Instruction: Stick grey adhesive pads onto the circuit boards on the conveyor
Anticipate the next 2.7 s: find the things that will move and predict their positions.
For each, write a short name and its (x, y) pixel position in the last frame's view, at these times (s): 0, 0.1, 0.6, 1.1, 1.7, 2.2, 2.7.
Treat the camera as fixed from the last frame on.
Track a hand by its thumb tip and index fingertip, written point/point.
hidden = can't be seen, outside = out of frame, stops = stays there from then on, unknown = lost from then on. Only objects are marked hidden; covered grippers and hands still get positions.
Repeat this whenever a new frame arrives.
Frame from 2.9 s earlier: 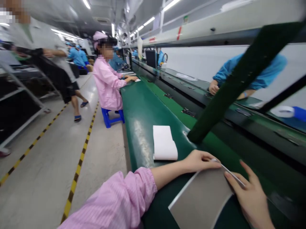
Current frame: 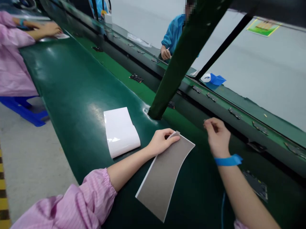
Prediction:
grey adhesive pad sheet: (165, 175) (164, 174) (165, 167) (165, 167) (164, 169) (173, 154) (165, 161)
black circuit board: (171, 105) (171, 105) (171, 105) (171, 105) (183, 112) (188, 119) (193, 126)
right hand: (203, 120)/(203, 123) (194, 111)/(196, 114) (177, 104)/(178, 106) (179, 108)/(179, 109) (178, 118)/(176, 103) unknown

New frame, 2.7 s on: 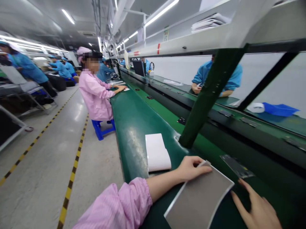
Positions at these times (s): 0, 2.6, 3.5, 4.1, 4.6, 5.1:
grey adhesive pad sheet: (200, 197) (200, 202) (195, 213) (191, 210) (193, 206) (193, 208)
black circuit board: (182, 121) (182, 121) (182, 121) (182, 121) (182, 121) (248, 170)
left hand: (214, 171)/(211, 170) (212, 169)/(210, 166) (220, 180)/(218, 180) (221, 178)/(218, 183) (222, 179)/(221, 186) (222, 179)/(219, 185)
right hand: (234, 193)/(237, 181) (230, 190)/(229, 183) (223, 174)/(222, 177) (231, 176)/(232, 184) (245, 161)/(247, 166) (255, 170)/(257, 177)

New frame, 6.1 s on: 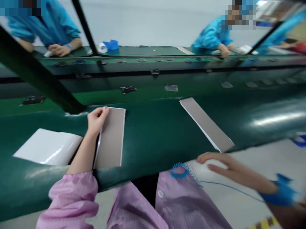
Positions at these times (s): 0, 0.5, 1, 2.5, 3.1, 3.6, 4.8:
grey adhesive pad sheet: (111, 137) (108, 142) hidden (129, 150) (129, 160) (130, 160) (127, 147)
left hand: (108, 109)/(107, 111) (106, 109)/(100, 118) unknown
right hand: (202, 165)/(194, 160) (247, 228)/(234, 218) (229, 198)/(220, 192) (132, 114)/(135, 115) (146, 82)/(144, 88) (140, 86)/(140, 88) (129, 109)/(130, 111)

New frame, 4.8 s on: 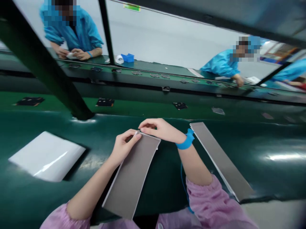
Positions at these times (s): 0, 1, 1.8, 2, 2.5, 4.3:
grey adhesive pad sheet: (132, 173) (127, 160) (124, 153) (125, 155) (123, 151) (141, 147)
black circuit board: (180, 106) (180, 106) (180, 106) (180, 106) hidden (208, 106)
black circuit board: (105, 102) (105, 102) (105, 102) (113, 98) (121, 96) (184, 110)
left hand: (142, 135)/(142, 138) (129, 124)/(132, 128) (129, 123)/(131, 128) (129, 123)/(131, 129) (118, 119)/(120, 124) (130, 116)/(128, 119)
right hand: (142, 130)/(142, 131) (127, 106)/(129, 108) (130, 102)/(132, 104) (133, 102)/(134, 101) (133, 110)/(134, 104) (205, 103)/(207, 107)

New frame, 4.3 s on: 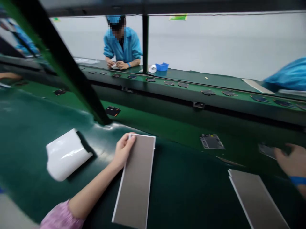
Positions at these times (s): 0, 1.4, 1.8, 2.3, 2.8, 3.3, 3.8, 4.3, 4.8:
grey adhesive pad sheet: (136, 180) (113, 187) (117, 183) (111, 186) (112, 184) (116, 183) (121, 179) (121, 180) (121, 182)
left hand: (135, 136)/(135, 137) (124, 147)/(124, 146) (122, 147)/(124, 142) (122, 145)/(122, 146) (128, 146)/(124, 148) (130, 144)/(125, 148) (136, 143)/(131, 147) stops
right hand: (263, 140)/(266, 148) (131, 146)/(134, 149) (134, 143)/(137, 147) (131, 143)/(137, 146) (134, 143)/(141, 144) (138, 138)/(147, 141) (154, 119)/(155, 122) (159, 122)/(161, 123) (160, 122)/(166, 113)

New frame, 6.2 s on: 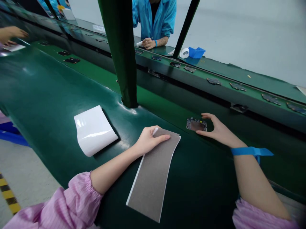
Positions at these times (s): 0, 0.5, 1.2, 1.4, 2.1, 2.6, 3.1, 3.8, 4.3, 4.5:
grey adhesive pad sheet: (152, 173) (152, 173) (153, 173) (152, 172) (157, 160) (152, 157) (152, 157) (153, 158) (151, 152) (150, 150)
black circuit board: (197, 125) (201, 124) (216, 136) (216, 136) (216, 136) (216, 136) (216, 136) hidden hidden hidden
black circuit board: (132, 89) (132, 89) (132, 89) (132, 89) (132, 89) (132, 89) (132, 89) (132, 89) (142, 95) (141, 91)
left hand: (171, 136)/(163, 137) (171, 136)/(163, 137) (170, 135)/(163, 136) (170, 135)/(163, 136) (169, 134)/(162, 135) (164, 135)/(158, 136) (165, 135)/(161, 136) (166, 137)/(161, 137) (164, 133)/(157, 134) (160, 128)/(155, 130)
right hand: (195, 130)/(199, 115) (192, 128)/(197, 113) (176, 133)/(178, 136) (176, 132)/(178, 134) (178, 127)/(180, 129) (152, 95)/(155, 100) (158, 98)/(159, 100) (162, 97)/(171, 90) (154, 99)/(167, 84) (167, 97)/(184, 81)

